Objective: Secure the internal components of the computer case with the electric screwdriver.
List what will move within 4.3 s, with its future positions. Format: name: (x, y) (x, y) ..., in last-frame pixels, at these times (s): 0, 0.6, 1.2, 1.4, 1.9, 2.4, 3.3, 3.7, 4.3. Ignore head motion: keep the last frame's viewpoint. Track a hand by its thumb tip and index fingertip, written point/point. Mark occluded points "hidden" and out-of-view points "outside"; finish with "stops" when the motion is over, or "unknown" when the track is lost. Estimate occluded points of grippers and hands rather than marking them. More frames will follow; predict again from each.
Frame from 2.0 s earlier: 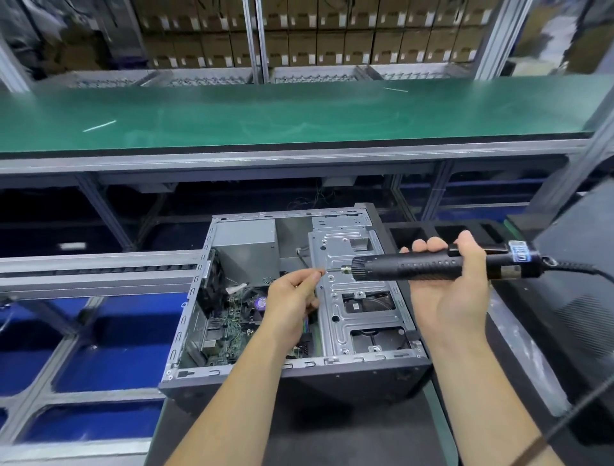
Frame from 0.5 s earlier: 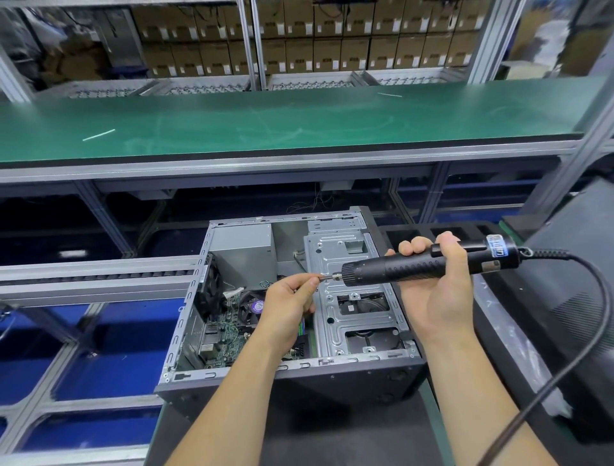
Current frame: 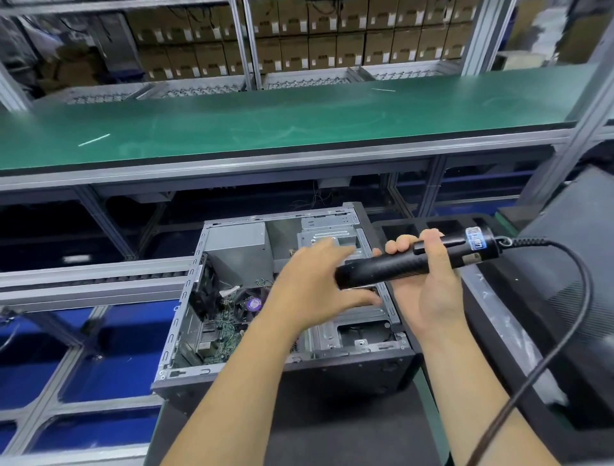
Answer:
black corded electric screwdriver: (414, 260) (407, 248) (408, 251) (397, 232) (377, 227) (373, 227) (370, 227) (366, 230) (383, 217)
left hand: (380, 295)/(357, 254) (387, 264)/(362, 264) (363, 258)/(347, 232) (280, 275)/(282, 305) (300, 274)/(300, 301) (289, 307)/(280, 297) (299, 278)/(308, 301) (307, 284)/(310, 302) (317, 284)/(315, 279)
right hand: (419, 232)/(416, 239) (610, 254)/(609, 240) (422, 218)/(419, 227) (402, 198)/(411, 205) (363, 199)/(381, 205) (358, 201)/(375, 207) (355, 202)/(372, 207) (350, 206)/(366, 211) (376, 187)/(387, 193)

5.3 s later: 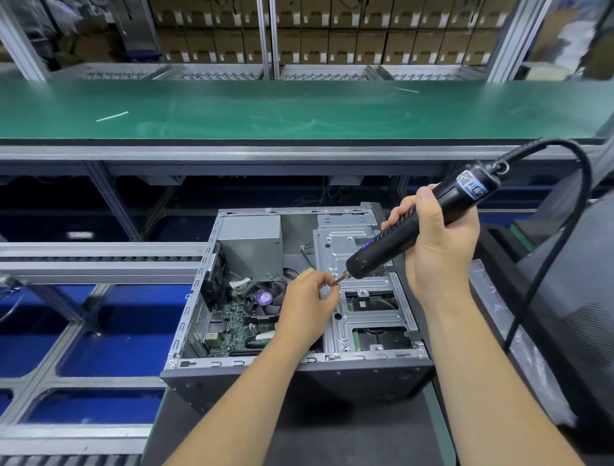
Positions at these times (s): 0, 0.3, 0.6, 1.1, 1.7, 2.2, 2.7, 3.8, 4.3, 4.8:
black corded electric screwdriver: (420, 222) (416, 224) (397, 228) (389, 231) (384, 232) (385, 230) (378, 230) (357, 230) (366, 229) (357, 228)
left hand: (336, 286)/(335, 288) (335, 285)/(334, 287) (336, 288)/(334, 292) (330, 289)/(336, 286) (312, 283)/(313, 308) (322, 278)/(304, 306) (323, 278)/(304, 305) (323, 280)/(306, 303) (323, 275)/(319, 299) (334, 289)/(331, 299)
right hand: (416, 189)/(425, 196) (409, 192)/(422, 197) (378, 205)/(391, 204) (365, 212)/(383, 210) (364, 209)/(383, 209) (364, 207)/(383, 207) (356, 213)/(370, 212) (330, 218)/(345, 215) (341, 214)/(360, 212) (328, 215)/(345, 209)

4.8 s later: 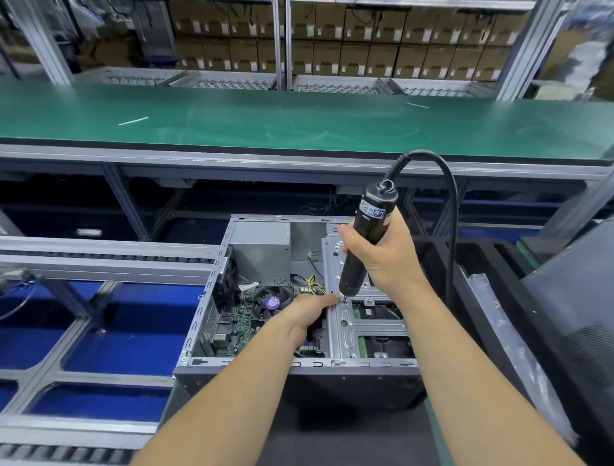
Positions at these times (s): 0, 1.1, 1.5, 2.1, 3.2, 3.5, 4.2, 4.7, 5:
black corded electric screwdriver: (367, 239) (392, 233) (464, 237) (486, 240) (503, 240) (501, 238) (492, 238) (492, 242) (495, 243)
left hand: (341, 296)/(337, 306) (299, 289)/(316, 296) (325, 271)/(331, 266) (368, 292)/(375, 290) (375, 293)/(382, 288) (374, 291)/(378, 287) (369, 288)/(375, 284) stops
right hand: (340, 226)/(357, 221) (369, 216)/(385, 217) (454, 204)/(475, 211) (490, 204)/(498, 215) (519, 202)/(519, 213) (517, 201)/(516, 213) (502, 202)/(507, 212) (503, 210)/(504, 216) (508, 206)/(511, 213)

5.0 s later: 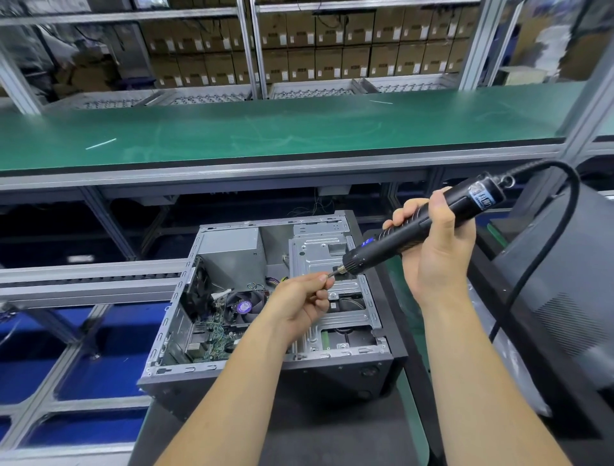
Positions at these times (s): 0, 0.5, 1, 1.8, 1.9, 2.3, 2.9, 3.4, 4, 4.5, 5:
black corded electric screwdriver: (420, 226) (432, 221) (430, 221) (380, 234) (381, 235) (378, 235) (350, 234) (346, 231) (339, 230) (364, 227) (414, 241)
small screw: (330, 276) (330, 270) (331, 272) (329, 295) (330, 295) (327, 294) (321, 295) (320, 293) (321, 292) hidden hidden
left hand: (328, 284)/(334, 282) (327, 277)/(334, 272) (327, 278)/(333, 279) (264, 304)/(271, 298) (258, 302)/(274, 292) (294, 282)/(293, 317) (296, 286)/(286, 317) (318, 304)/(312, 313) (316, 310)/(315, 310) (265, 271)/(270, 279) (314, 292)/(322, 289)
right hand: (426, 190)/(431, 196) (442, 183)/(446, 192) (441, 184)/(443, 194) (367, 209)/(386, 212) (367, 211)/(386, 214) (366, 209)/(384, 212) (326, 219)/(342, 213) (320, 217)/(339, 212) (311, 222)/(325, 217) (339, 211)/(356, 210) (413, 209)/(426, 217)

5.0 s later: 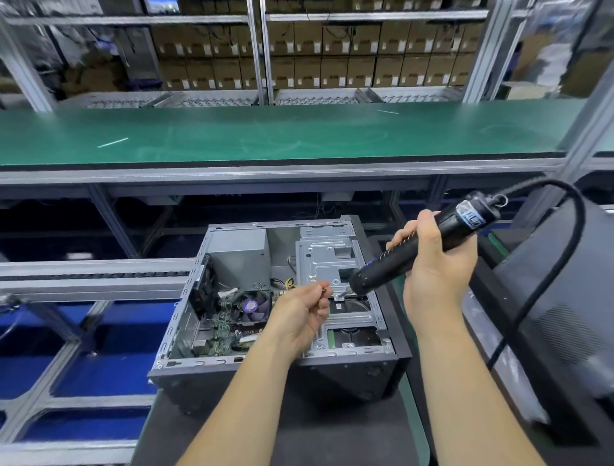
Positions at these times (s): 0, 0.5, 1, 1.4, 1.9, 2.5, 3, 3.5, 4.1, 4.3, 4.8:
black corded electric screwdriver: (422, 244) (417, 242) (420, 243) (420, 244) (467, 249) (553, 260) (504, 227) (418, 228) (425, 230) (425, 230) (419, 234)
small screw: hidden (329, 290) (329, 292) (333, 294) (365, 290) hidden hidden hidden hidden hidden hidden
left hand: (321, 293)/(329, 290) (328, 300)/(335, 292) (327, 301)/(332, 295) (330, 302)/(337, 299) (360, 301)/(372, 298) (445, 322)/(441, 334) (362, 282)/(367, 279) (322, 290)/(328, 284) (329, 289)/(333, 280) (328, 289)/(333, 281) (330, 289)/(334, 285)
right hand: (423, 213)/(434, 222) (420, 206)/(431, 216) (424, 207)/(436, 217) (426, 209)/(437, 218) (474, 213)/(481, 224) (562, 227)/(567, 241) (517, 191)/(517, 203) (425, 192)/(434, 201) (431, 193)/(439, 204) (433, 193)/(439, 205) (419, 202)/(426, 206)

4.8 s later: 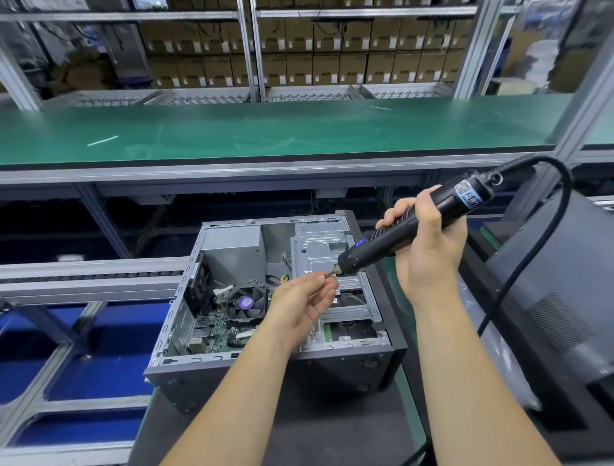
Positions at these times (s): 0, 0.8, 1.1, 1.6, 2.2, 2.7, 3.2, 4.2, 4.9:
black corded electric screwdriver: (413, 226) (390, 252) (388, 262) (376, 268) (368, 272) (364, 275) (373, 273) (549, 317) (559, 374)
small screw: (326, 277) (348, 327) (345, 336) (343, 340) (342, 340) (344, 341) hidden hidden hidden
left hand: (326, 283)/(329, 280) (297, 289)/(291, 300) (297, 292)/(294, 305) (298, 292)/(295, 306) (298, 292)/(295, 309) (298, 292)/(295, 307) (302, 293)/(290, 305) (478, 339)/(486, 344) (438, 377)/(452, 382)
right hand: (413, 193)/(420, 198) (368, 229)/(384, 229) (366, 239)/(380, 237) (351, 258)/(364, 253) (339, 271)/(352, 257) (334, 276)/(347, 262) (343, 267)/(359, 257) (531, 269)/(553, 284) (553, 333)/(562, 351)

